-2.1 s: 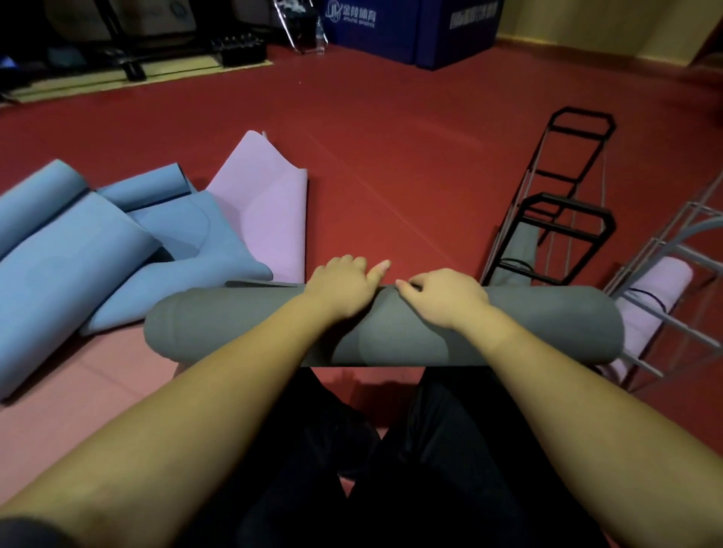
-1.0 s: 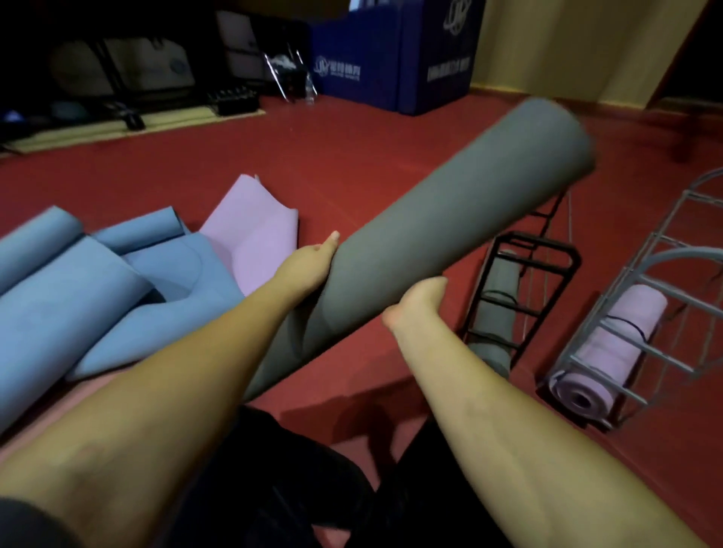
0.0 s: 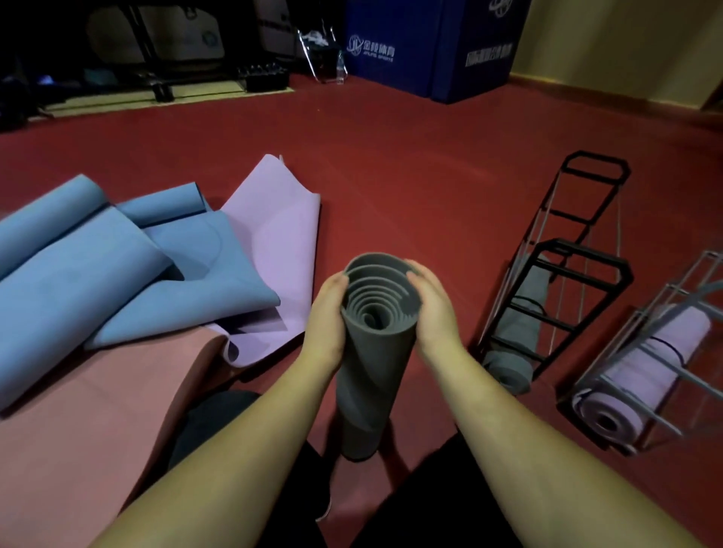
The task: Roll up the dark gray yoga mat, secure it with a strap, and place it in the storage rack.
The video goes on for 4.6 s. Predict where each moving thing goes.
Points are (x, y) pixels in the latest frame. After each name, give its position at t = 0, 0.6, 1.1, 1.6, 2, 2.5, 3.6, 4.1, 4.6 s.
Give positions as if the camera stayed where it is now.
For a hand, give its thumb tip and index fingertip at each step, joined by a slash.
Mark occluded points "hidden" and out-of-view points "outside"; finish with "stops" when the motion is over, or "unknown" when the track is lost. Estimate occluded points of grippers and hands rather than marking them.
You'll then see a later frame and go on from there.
dark gray yoga mat: (373, 362) (374, 354) (376, 349) (376, 332) (399, 328) (504, 324) (415, 364) (411, 345) (415, 317)
black elastic strap: hidden hidden hidden hidden hidden hidden (499, 428) (500, 385) (476, 275)
left hand: (351, 273)/(362, 274) (341, 273)/(360, 270) (355, 291)/(357, 284) (351, 262)/(353, 265) (399, 274)/(383, 273) (523, 338)/(497, 269) (468, 404)/(471, 357) (459, 379)/(452, 333) (422, 338)/(401, 267)
right hand: (409, 274)/(402, 263) (402, 269)/(396, 263) (394, 285)/(392, 278) (390, 269)/(385, 266) (427, 270)/(418, 271) (546, 287)/(525, 286) (506, 428)/(512, 441) (514, 391)/(517, 393) (474, 270)/(481, 274)

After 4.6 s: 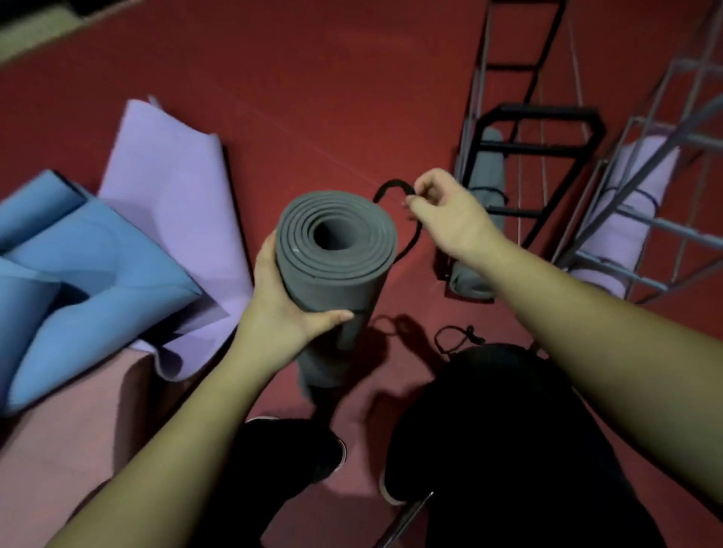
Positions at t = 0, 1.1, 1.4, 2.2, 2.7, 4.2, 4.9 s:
dark gray yoga mat: (333, 296) (317, 415) (312, 418) (293, 407) (317, 380) (313, 366) (315, 347)
black elastic strap: (404, 203) (258, 284) (257, 321) (269, 339) (305, 353) (318, 376) (320, 387)
left hand: (352, 320)/(288, 231) (331, 399)/(229, 264) (323, 401)/(268, 294) (299, 356)/(220, 297) (243, 343)/(235, 317) (212, 304)/(267, 292) (241, 298)/(279, 301)
right hand: (400, 196)/(411, 199) (265, 281)/(261, 273) (270, 323)/(264, 314) (336, 358)/(326, 360) (379, 281)/(381, 269) (366, 275)/(343, 279) (360, 288)/(339, 301)

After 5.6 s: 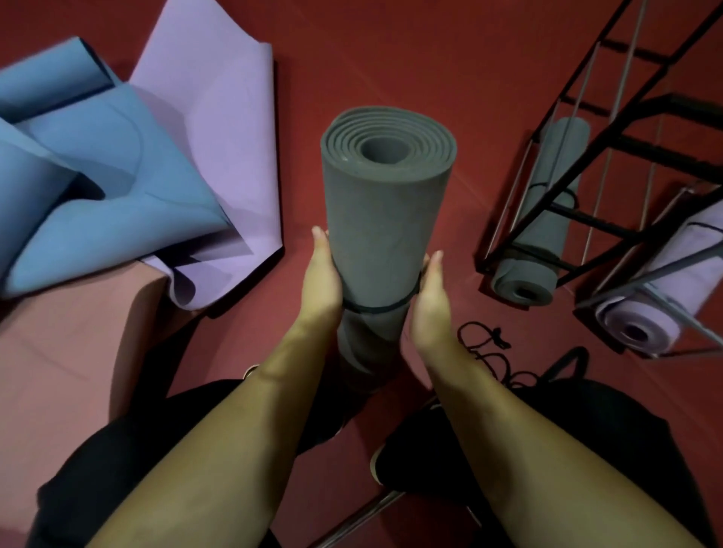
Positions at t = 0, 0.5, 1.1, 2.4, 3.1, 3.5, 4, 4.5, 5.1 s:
dark gray yoga mat: (378, 260) (389, 237) (344, 227) (667, 480) outside outside (685, 377) outside outside
black elastic strap: (374, 308) (381, 296) (348, 303) outside outside outside outside outside outside
left hand: (324, 227)/(354, 236) (335, 230)/(357, 241) (319, 262)/(344, 273) (629, 432)/(621, 363) (659, 376)/(614, 335) (641, 371)/(607, 339) (690, 361)/(633, 333) (698, 333)/(627, 307) (682, 361)/(634, 332)
right hand: (429, 251)/(397, 248) (437, 249)/(411, 243) (403, 276)/(379, 286) (668, 435)/(569, 385) unknown

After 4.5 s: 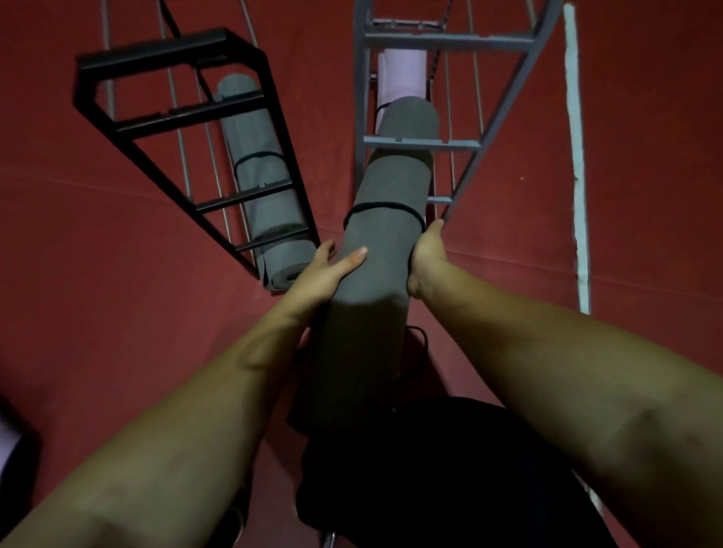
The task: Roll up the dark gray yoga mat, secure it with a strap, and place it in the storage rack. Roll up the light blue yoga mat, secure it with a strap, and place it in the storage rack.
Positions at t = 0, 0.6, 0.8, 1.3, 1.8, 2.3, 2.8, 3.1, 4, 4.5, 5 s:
dark gray yoga mat: (375, 260) (392, 237) (407, 204) (413, 179) (420, 151) (416, 114) (417, 91) (414, 93) (185, 219) hidden hidden
black elastic strap: (385, 206) (398, 194) (411, 159) (417, 150) (423, 113) (417, 73) (417, 52) (411, 54) (140, 135) hidden hidden
left hand: (371, 246)/(341, 245) (379, 280)/(355, 266) (384, 237)/(355, 243) (403, 260)/(382, 277) (415, 240)/(402, 241) (425, 207)/(403, 217) (426, 173)/(420, 187) (415, 178)/(404, 194) outside outside outside
right hand: (436, 214)/(394, 227) (393, 276)/(403, 266) (412, 236)/(418, 232) (422, 255)/(434, 258) (417, 244)/(422, 239) (430, 203)/(423, 221) (424, 170)/(423, 184) (426, 179)/(434, 195) outside outside outside

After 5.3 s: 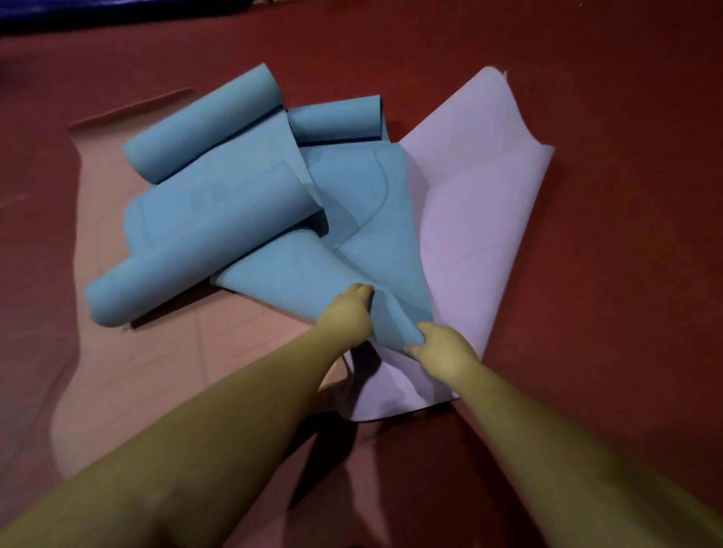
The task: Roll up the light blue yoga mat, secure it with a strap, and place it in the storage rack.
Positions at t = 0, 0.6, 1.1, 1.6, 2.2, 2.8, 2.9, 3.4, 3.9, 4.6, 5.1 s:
light blue yoga mat with alignment lines: (356, 226) (379, 189) (308, 285) (291, 366) (296, 404) (316, 418) (315, 415) (313, 400) (311, 386) (312, 397) (319, 427)
left hand: (361, 315)/(370, 293) (443, 394)/(397, 319) unknown
right hand: (402, 346)/(409, 336) outside/(686, 346) unknown

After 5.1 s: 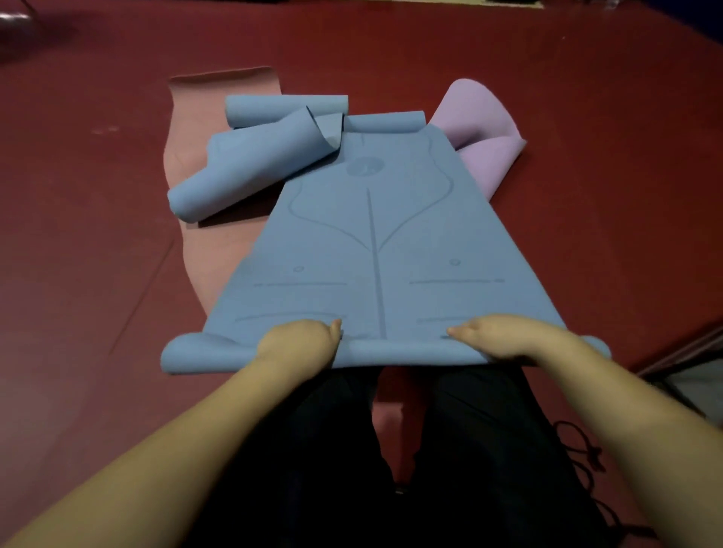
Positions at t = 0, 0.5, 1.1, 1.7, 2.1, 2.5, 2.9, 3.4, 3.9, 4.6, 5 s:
light blue yoga mat with alignment lines: (374, 232) (377, 236) (379, 236) (376, 230) (374, 228) (376, 219) (379, 253) (383, 251) (382, 251) (382, 247) (382, 243)
left hand: (334, 328)/(330, 315) (333, 322)/(319, 335) (358, 358)/(320, 351) (350, 331)/(320, 330) (344, 332)/(305, 336) (336, 270)/(309, 297) (336, 331)/(318, 346) (337, 326)/(319, 340) (343, 353)/(310, 365) (337, 303)/(316, 325) (337, 319)/(313, 341)
right hand: (448, 327)/(457, 336) (444, 337)/(464, 349) (440, 325)/(471, 333) (468, 335)/(478, 332) (459, 307)/(480, 321) (474, 279)/(478, 287) (466, 339)/(479, 350) (465, 333)/(494, 345) (463, 326)/(488, 338) (477, 332)/(492, 338) (471, 302)/(482, 326)

